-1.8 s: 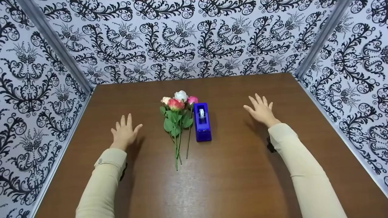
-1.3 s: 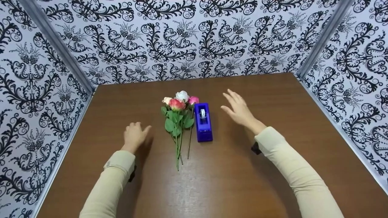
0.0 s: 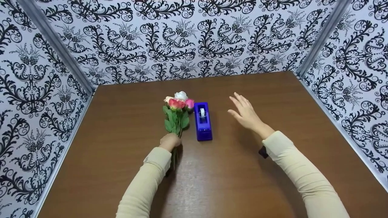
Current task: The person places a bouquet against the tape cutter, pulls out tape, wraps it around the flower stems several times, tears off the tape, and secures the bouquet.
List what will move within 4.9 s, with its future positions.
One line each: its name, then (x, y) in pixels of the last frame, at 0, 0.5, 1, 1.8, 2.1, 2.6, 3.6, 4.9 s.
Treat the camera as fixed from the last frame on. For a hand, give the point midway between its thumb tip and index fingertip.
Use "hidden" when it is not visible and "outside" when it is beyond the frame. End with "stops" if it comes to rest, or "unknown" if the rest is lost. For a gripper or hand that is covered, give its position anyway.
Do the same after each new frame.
bouquet of roses: (177, 119) (174, 113) (175, 97) (242, 135) (245, 143) stops
left hand: (179, 143) (171, 138) (166, 122) (212, 141) (218, 151) (218, 149) unknown
right hand: (231, 105) (232, 105) (242, 102) (281, 84) (282, 85) (279, 85) (238, 110) (208, 127)

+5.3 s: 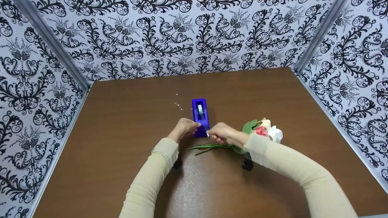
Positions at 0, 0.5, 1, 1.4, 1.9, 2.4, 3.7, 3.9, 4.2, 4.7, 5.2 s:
bouquet of roses: (249, 131) (249, 131) (249, 131) (245, 136) (245, 137) (245, 137) (244, 138) (244, 137) (245, 136) (245, 135) (245, 139)
left hand: (201, 128) (201, 128) (201, 128) (201, 128) (200, 128) (201, 128) (206, 151) (207, 151) stops
right hand: (210, 137) (214, 158) (214, 145) (208, 148) (212, 150) (213, 151) (212, 149) (212, 148) (215, 148) (218, 148) (214, 156)

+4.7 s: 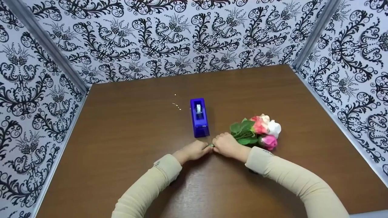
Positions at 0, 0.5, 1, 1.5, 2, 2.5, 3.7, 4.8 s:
bouquet of roses: (244, 134) (244, 138) (242, 129) (245, 133) (245, 128) (244, 129) (242, 127) (240, 120)
left hand: (211, 152) (208, 151) (210, 151) (209, 150) (208, 144) (205, 141) (204, 138) (202, 136)
right hand: (217, 148) (213, 155) (217, 142) (215, 141) (215, 137) (215, 136) (211, 131) (212, 130)

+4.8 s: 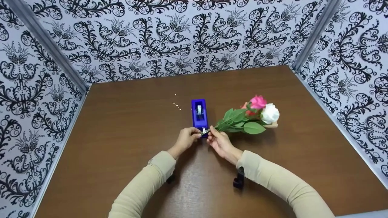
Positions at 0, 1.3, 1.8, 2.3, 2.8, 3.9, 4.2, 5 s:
bouquet of roses: (240, 121) (235, 122) (234, 120) (233, 118) (231, 123) (231, 109) (229, 105) (207, 108)
left hand: (202, 136) (199, 129) (200, 129) (201, 130) (200, 131) (213, 143) (209, 143) (208, 134)
right hand: (212, 130) (206, 131) (206, 132) (206, 133) (205, 139) (208, 134) (208, 133) (201, 141)

